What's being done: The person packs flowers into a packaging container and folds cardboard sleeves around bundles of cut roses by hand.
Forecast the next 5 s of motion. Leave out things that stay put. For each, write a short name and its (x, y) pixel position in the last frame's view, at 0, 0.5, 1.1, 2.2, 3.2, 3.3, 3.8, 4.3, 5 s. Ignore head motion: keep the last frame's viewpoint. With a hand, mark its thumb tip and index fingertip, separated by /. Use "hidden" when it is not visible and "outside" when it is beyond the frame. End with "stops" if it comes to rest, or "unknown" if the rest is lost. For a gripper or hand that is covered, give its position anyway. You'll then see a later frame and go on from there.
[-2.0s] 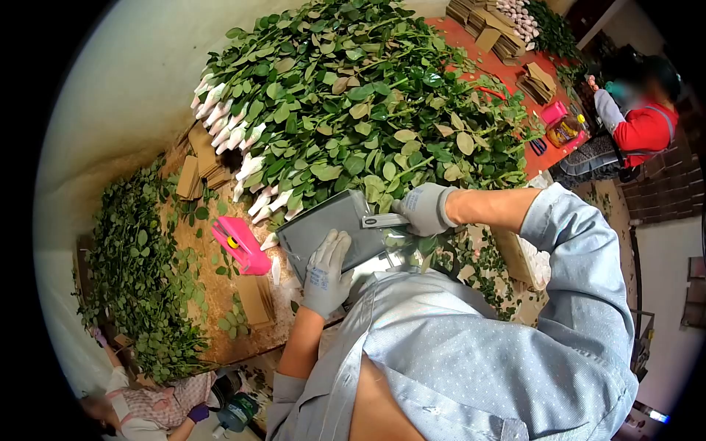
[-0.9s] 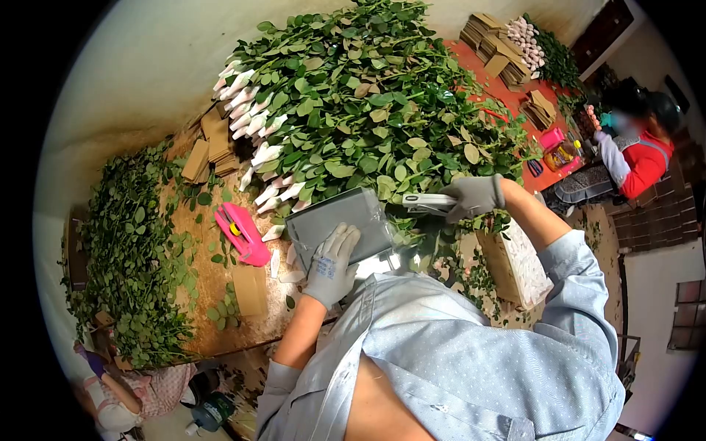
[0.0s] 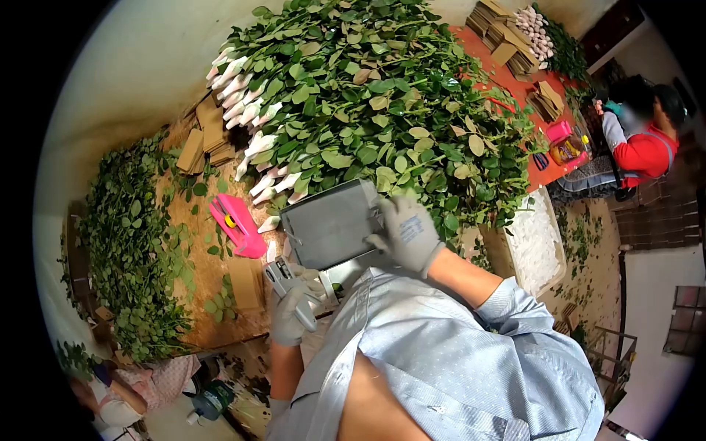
silver plier stapler: (288, 289) (272, 296) (283, 297) (229, 311) (234, 316) stops
rose bundle in dark gray sleeve: (344, 223) (353, 218) (355, 219) (360, 220) (352, 219) (345, 218) (325, 225) (334, 222) (335, 224)
bunch of white foam bud nets: (279, 257) (279, 257) (279, 257) (279, 257) (279, 257) (279, 257) (282, 252) (297, 239) hidden
left hand: (301, 290)/(301, 271) (279, 312)/(282, 278) (289, 308)/(285, 292) (237, 309)/(217, 312) (293, 283)/(274, 268) (298, 286)/(277, 271) (281, 264)/(275, 258) (303, 249)/(303, 245) (278, 357)/(268, 351)
right hand: (373, 233)/(383, 208) (400, 203)/(404, 197) (380, 183)/(385, 175) (384, 182)/(388, 178) (374, 207)/(364, 198) (347, 196)/(339, 186) (291, 223)/(281, 212) (302, 228)/(292, 220) (301, 230)/(291, 221)

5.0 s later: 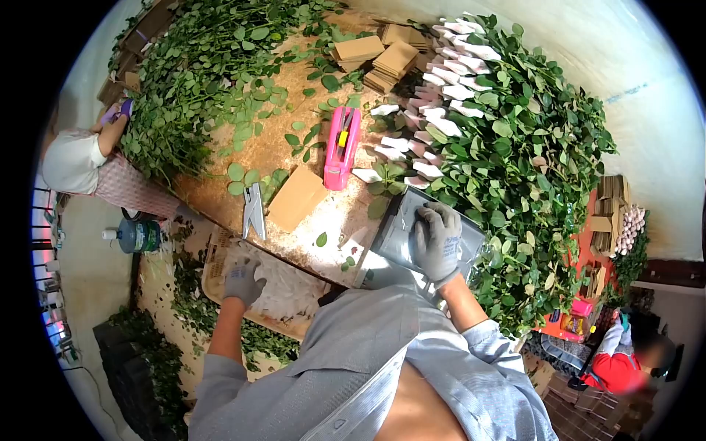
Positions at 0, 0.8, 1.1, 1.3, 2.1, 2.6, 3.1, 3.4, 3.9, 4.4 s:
rose bundle in dark gray sleeve: (430, 237) (423, 233) (409, 235) (435, 232) (435, 232) (435, 232) (437, 241) stops
left hand: (261, 281)/(255, 268) (290, 262)/(286, 248) (328, 250)/(329, 225) (328, 252)/(332, 228) (329, 250)/(333, 226) (331, 251)/(336, 230) (330, 250)/(335, 226) (330, 249)/(335, 226) (334, 247)/(337, 226) (311, 196)/(312, 195)
right hand: (421, 223)/(424, 211) (420, 223)/(420, 208) (402, 211)/(401, 196) (360, 177)/(362, 166) (333, 190)/(334, 194) (314, 195)/(312, 205) (437, 247)/(440, 250) (450, 255)/(456, 255) (351, 152)/(356, 155) (317, 192)/(323, 193)

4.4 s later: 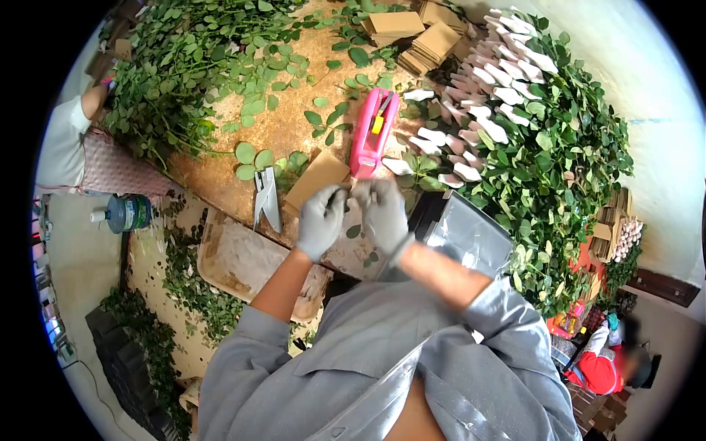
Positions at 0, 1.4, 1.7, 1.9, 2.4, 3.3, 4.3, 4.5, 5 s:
rose bundle in dark gray sleeve: (469, 234) (469, 234) (469, 234) (469, 234) (469, 234) (463, 247) (451, 234) (454, 238) (467, 241)
strip of clear tape: (350, 187) (464, 251) (528, 276) (530, 260) (500, 279) (484, 283) hidden hidden hidden
left hand: (345, 194)/(345, 191) (451, 171)/(440, 179) (528, 225)/(515, 225) (508, 230)/(501, 220) (512, 235)/(508, 224) (455, 284)/(502, 256) (457, 283)/(503, 255) (460, 282)/(504, 257) (452, 263)/(453, 220)
right hand: (355, 191)/(359, 191) (493, 312)/(476, 312) (551, 325)/(533, 324) (571, 303)/(550, 306) (500, 321)/(491, 323) (464, 314)/(461, 316) (446, 279)/(452, 270) (461, 282)/(456, 277) (495, 305)/(488, 293)

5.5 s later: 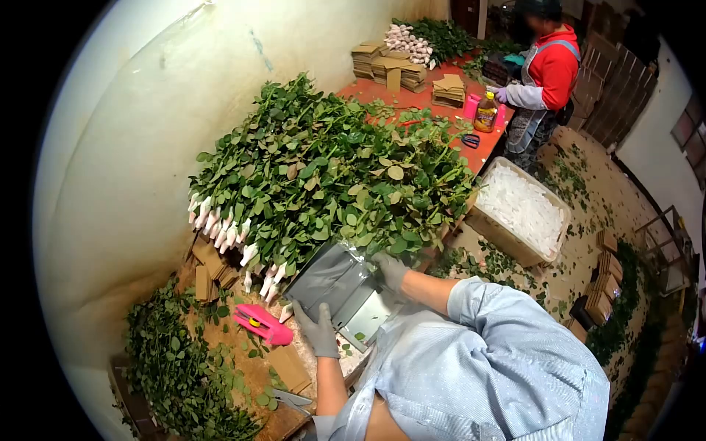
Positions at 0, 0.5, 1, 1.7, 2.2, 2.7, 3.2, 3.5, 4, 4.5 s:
rose bundle in dark gray sleeve: (333, 276) (326, 278) (413, 266) (566, 276) (561, 279) (551, 272) (547, 282) (547, 288) (539, 295) (596, 329)
left hand: (323, 306)/(293, 301) (292, 307)/(279, 293) (374, 370)/(279, 314) (559, 246)/(559, 242) (554, 249)/(553, 242) (533, 242)/(538, 236) (523, 251)/(535, 247) (526, 256)/(538, 253) (518, 260)/(534, 259) (619, 313)/(612, 304)
right hand: (371, 270)/(370, 262) (359, 250)/(346, 252) (468, 248)/(470, 238) (581, 276)/(565, 269) (570, 277)/(554, 267) (557, 268)/(541, 257) (557, 276)/(544, 264) (557, 280)/(544, 268) (559, 287)/(546, 274) (587, 319)/(578, 305)

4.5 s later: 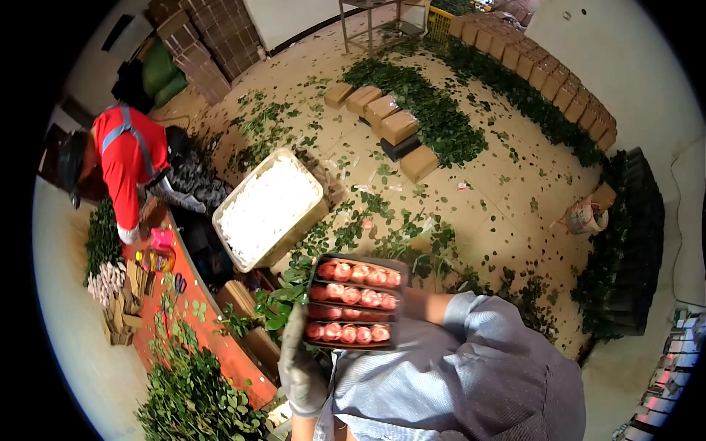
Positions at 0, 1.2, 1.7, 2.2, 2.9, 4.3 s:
rose bundle in dark gray sleeve: (353, 302) (453, 133) (445, 102) (438, 132) (407, 150) (407, 150)
left hand: (296, 373)/(307, 310) (435, 78)/(442, 87) (420, 68)/(424, 81) (426, 116)/(419, 118) (418, 146)/(408, 149) (449, 150)/(445, 156)
right hand: (350, 277)/(325, 291) (485, 148)/(471, 145) (472, 115)/(470, 115) (457, 133)/(455, 133) (440, 139)/(442, 143) (496, 165)/(497, 170)

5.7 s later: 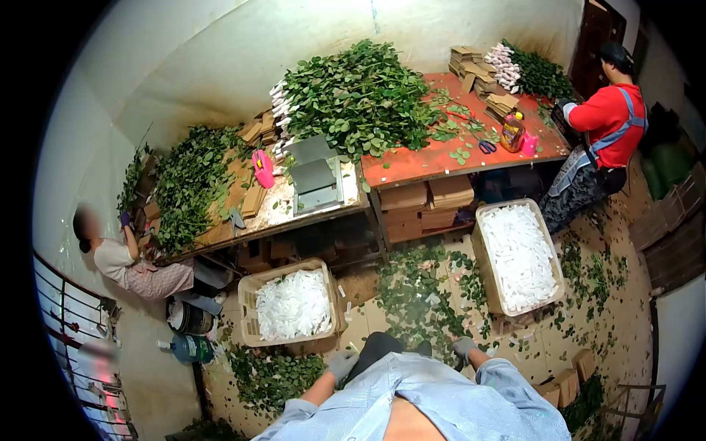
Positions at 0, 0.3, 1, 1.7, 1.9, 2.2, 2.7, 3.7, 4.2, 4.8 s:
left hand: (359, 357)/(358, 358) (345, 351)/(342, 352) (326, 237)/(328, 241) (300, 137)/(293, 129) (307, 133)/(301, 113) (315, 136)/(320, 112) (319, 122)/(326, 110) (325, 119)/(328, 102) (329, 126)/(330, 119) (367, 186)/(370, 182)
right hand: (450, 349)/(450, 350) (428, 320)/(430, 323) (405, 208)/(401, 212) (379, 143)/(375, 149) (379, 133)/(375, 137) (381, 125)/(373, 127) (376, 110)/(372, 111) (374, 152)/(374, 156) (430, 174)/(427, 176) (407, 200)/(419, 209)

